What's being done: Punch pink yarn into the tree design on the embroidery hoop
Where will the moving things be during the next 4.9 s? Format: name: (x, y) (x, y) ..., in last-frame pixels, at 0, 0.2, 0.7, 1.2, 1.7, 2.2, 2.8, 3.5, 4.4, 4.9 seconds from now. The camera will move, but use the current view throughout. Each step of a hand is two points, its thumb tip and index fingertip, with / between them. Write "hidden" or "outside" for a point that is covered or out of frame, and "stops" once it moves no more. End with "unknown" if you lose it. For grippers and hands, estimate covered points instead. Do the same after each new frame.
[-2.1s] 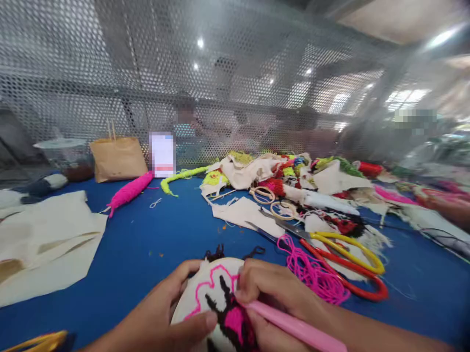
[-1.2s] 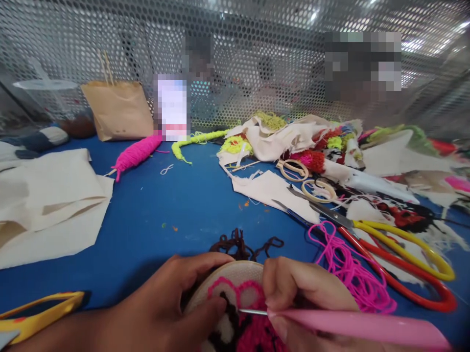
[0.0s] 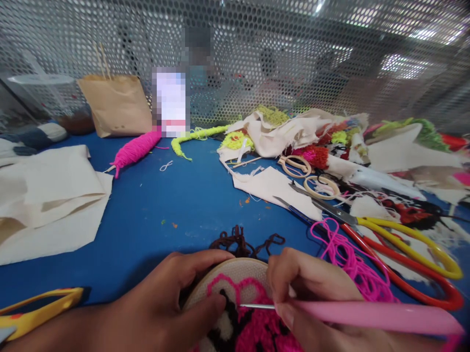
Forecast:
embroidery hoop with tree design fabric: (236, 318) (237, 318) (234, 319) (221, 330) (234, 328) (233, 325) (221, 314) outside outside outside
pink punch needle: (356, 314) (360, 315) (355, 330) (298, 349) (362, 322) (359, 342) (305, 339) (295, 346) (297, 316) (297, 316)
loose bunch of pink yarn: (350, 264) (350, 264) (350, 264) (350, 264) (350, 264) (350, 264) (350, 264) (350, 264) (350, 264) (332, 260)
left hand: (226, 292)/(234, 262) (225, 292)/(232, 258) (231, 289)/(247, 265) (221, 281)/(245, 271) (228, 286)/(244, 269) (224, 301)/(242, 268) (228, 288)/(245, 289) (227, 305)/(240, 279) (235, 319)/(247, 283) (229, 317)/(240, 279)
right hand: (278, 306)/(289, 315) (278, 306)/(288, 311) (266, 308)/(278, 326) (234, 341)/(255, 348) (273, 311)/(291, 321) (268, 319)/(299, 339) (233, 336)/(261, 338) (241, 347)/(247, 349) unknown

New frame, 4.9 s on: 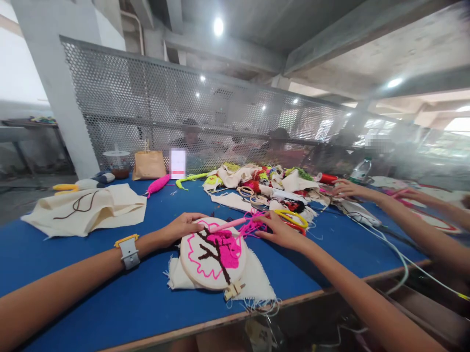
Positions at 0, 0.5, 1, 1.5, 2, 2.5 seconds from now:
embroidery hoop with tree design fabric: (213, 253) (218, 252) (218, 250) (200, 261) (197, 262) (201, 250)
pink punch needle: (231, 224) (231, 224) (231, 224) (220, 232) (233, 258) (243, 248)
loose bunch of pink yarn: (255, 224) (256, 191) (242, 212) stops
left hand: (209, 226)/(213, 222) (213, 221)/(217, 218) (213, 221)/(216, 217) (197, 226)/(205, 222) (199, 248)/(210, 241) (201, 242)/(207, 247)
right hand: (256, 231)/(255, 222) (270, 167)/(266, 170) (264, 217)/(262, 218) (196, 232)/(203, 233) (210, 256)/(213, 255) (216, 247)/(228, 249)

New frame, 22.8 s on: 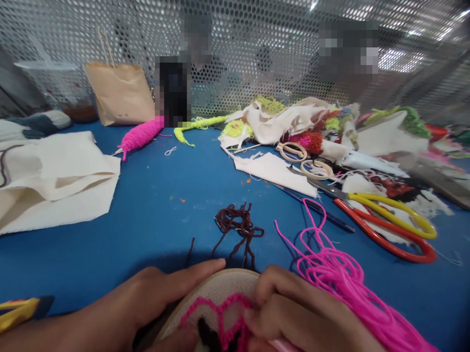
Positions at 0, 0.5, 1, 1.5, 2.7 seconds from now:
embroidery hoop with tree design fabric: hidden (209, 332) (228, 349) outside (239, 286)
pink punch needle: hidden (325, 346) outside hidden outside
loose bunch of pink yarn: hidden (375, 286) outside hidden (373, 333)

